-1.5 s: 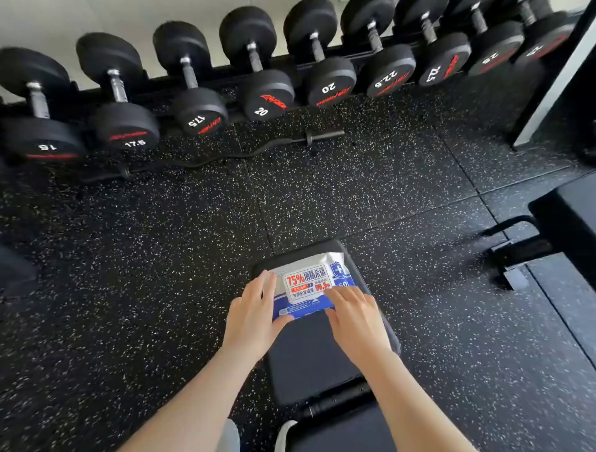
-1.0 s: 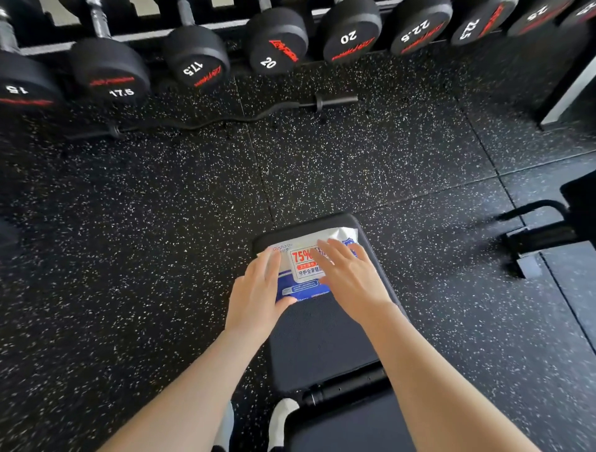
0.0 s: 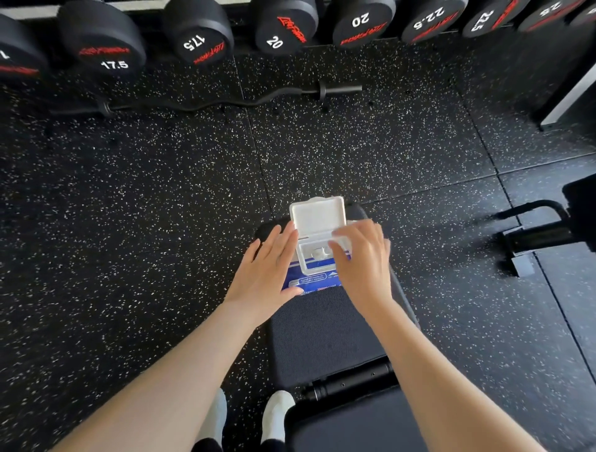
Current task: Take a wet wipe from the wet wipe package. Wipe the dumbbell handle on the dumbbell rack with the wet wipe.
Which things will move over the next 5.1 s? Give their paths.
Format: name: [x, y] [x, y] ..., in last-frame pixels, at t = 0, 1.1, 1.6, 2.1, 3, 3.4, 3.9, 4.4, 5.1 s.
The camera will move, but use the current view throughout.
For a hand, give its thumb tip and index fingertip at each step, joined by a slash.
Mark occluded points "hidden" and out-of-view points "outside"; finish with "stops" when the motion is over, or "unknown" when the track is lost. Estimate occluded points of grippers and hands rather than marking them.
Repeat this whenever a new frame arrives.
blue and white wet wipe package with flip lid: [317, 259] [322, 259] [324, 255] [322, 254] [299, 253] [299, 253] hidden hidden hidden
white wet wipe: hidden [352, 234] [394, 257] [381, 248] hidden hidden hidden hidden hidden
left hand: [305, 281]/[293, 223] [315, 265]/[287, 199] [335, 294]/[329, 250] [332, 275]/[324, 253] unknown
right hand: [334, 242]/[335, 232] [380, 219]/[380, 225] [420, 238]/[424, 245] [411, 229]/[413, 237] unknown

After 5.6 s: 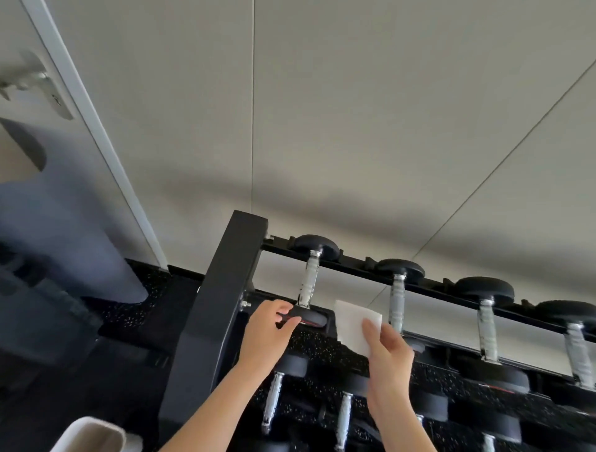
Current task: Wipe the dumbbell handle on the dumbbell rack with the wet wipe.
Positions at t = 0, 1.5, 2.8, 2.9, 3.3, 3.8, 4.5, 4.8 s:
white wet wipe: [355, 326] [304, 284] [309, 272] [307, 271] [307, 274] [306, 299] [300, 295] [297, 297]
right hand: [365, 322]/[357, 322] [305, 278]/[304, 276] [315, 265]/[316, 265] [315, 263]/[312, 264] [318, 265]/[303, 266] [308, 294]/[302, 301] [294, 297]/[295, 294] [292, 296]/[290, 296]

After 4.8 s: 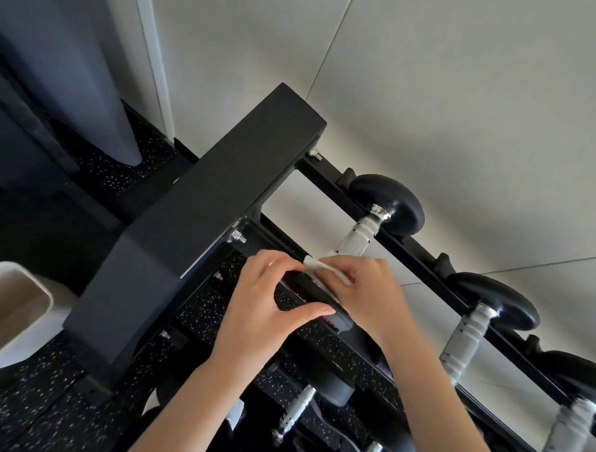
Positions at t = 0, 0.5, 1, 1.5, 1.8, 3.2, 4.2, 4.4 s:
white wet wipe: [322, 269] [356, 222] [334, 263] [457, 335] [502, 349] [454, 388] [474, 324] [468, 323]
left hand: [332, 309]/[314, 271] [332, 306]/[309, 272] [332, 309]/[309, 272] [451, 370]/[419, 322] [496, 430]/[462, 383] [481, 431]/[448, 393] [483, 433]/[453, 395] [484, 434]/[453, 395]
right hand: [316, 265]/[310, 261] [356, 210]/[354, 213] [329, 259]/[328, 253] [458, 327]/[454, 324] [508, 346]/[506, 343] [453, 388]/[458, 391] [485, 315]/[466, 313] [486, 318]/[460, 308]

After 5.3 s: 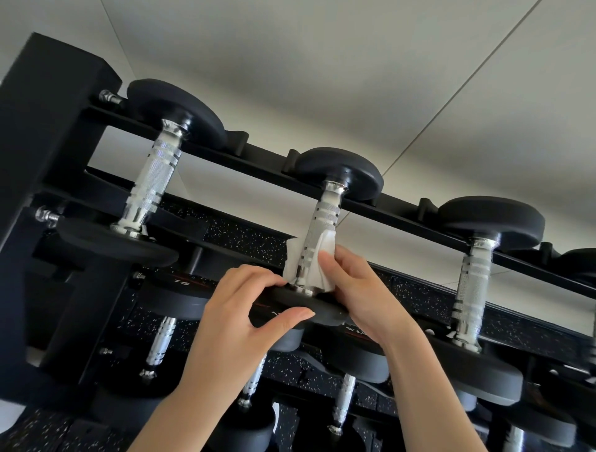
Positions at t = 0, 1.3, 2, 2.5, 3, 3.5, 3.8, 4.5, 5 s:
white wet wipe: [315, 261] [291, 270] [313, 192] [303, 248] [494, 296] [485, 250] [485, 253] [464, 332] [475, 333]
left hand: [309, 308]/[293, 284] [298, 309]/[279, 283] [296, 308]/[277, 284] [301, 320]/[287, 283] [479, 376]/[439, 332] [524, 389]/[479, 349] [531, 388]/[480, 349] [514, 388]/[469, 348] [520, 388]/[470, 349]
right hand: [319, 253]/[302, 252] [288, 262]/[289, 256] [319, 188]/[317, 181] [307, 244]/[305, 242] [507, 292]/[507, 295] [499, 248]/[498, 246] [496, 256]/[494, 249] [468, 330]/[475, 327] [476, 334]/[486, 334]

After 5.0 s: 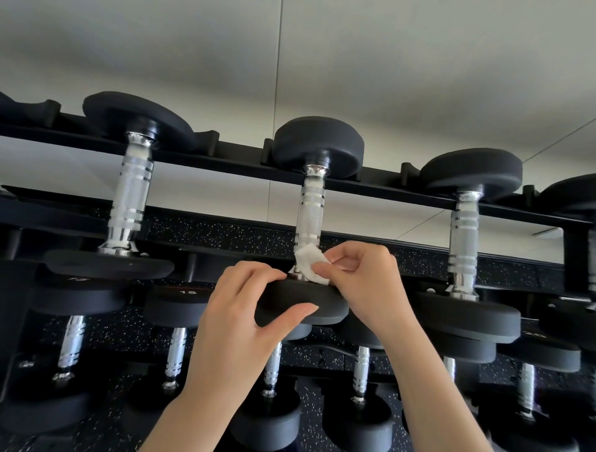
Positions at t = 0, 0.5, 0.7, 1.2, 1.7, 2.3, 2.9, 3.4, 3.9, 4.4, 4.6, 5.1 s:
white wet wipe: [311, 263] [319, 193] [319, 184] [310, 192] [305, 240] [302, 258] [284, 260] [288, 227] [293, 180] [307, 238] [365, 234] [519, 231]
left hand: [313, 303]/[289, 277] [313, 303]/[290, 279] [311, 301]/[289, 279] [310, 301]/[291, 281] [310, 300]/[287, 280] [305, 313]/[290, 278] [297, 315]/[276, 272] [296, 310]/[272, 279] [296, 309]/[271, 278] [298, 313]/[282, 275] [345, 311]/[324, 264] [521, 328]/[481, 295]
right hand: [313, 264]/[321, 261] [323, 185]/[326, 190] [323, 173]/[328, 181] [320, 179]/[298, 190] [309, 225]/[296, 239] [308, 264]/[311, 265] [277, 262]/[281, 258] [285, 214]/[287, 207] [300, 175]/[297, 172] [312, 233]/[309, 234] [375, 232]/[376, 236] [528, 227]/[532, 227]

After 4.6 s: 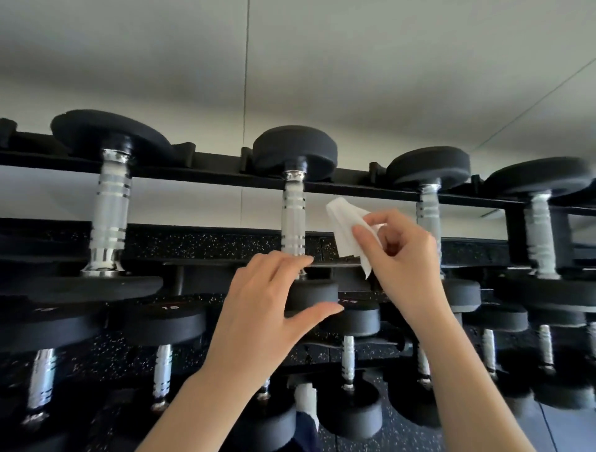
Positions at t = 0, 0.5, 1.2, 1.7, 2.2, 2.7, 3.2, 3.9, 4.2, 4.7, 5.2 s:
white wet wipe: [348, 230] [472, 215] [431, 191] [429, 236] [434, 266] [440, 244] [436, 199] [424, 232] [437, 252] [437, 257] [412, 264]
left hand: [340, 301]/[313, 261] [482, 297]/[448, 273] [475, 299]/[450, 275] [474, 299]/[451, 275] [472, 300]/[440, 279] [476, 298]/[439, 280] [476, 298]/[440, 279] [471, 298]/[438, 280] [471, 298]/[440, 280] [470, 299]/[438, 279] [468, 302]/[429, 280]
right hand: [357, 227]/[358, 231] [479, 211]/[482, 211] [441, 196]/[440, 189] [431, 234]/[433, 231] [439, 269]/[441, 264] [437, 236]/[446, 243] [439, 191]/[439, 200] [433, 219]/[408, 233] [438, 250]/[428, 266] [443, 260]/[442, 256] [411, 260]/[405, 255]

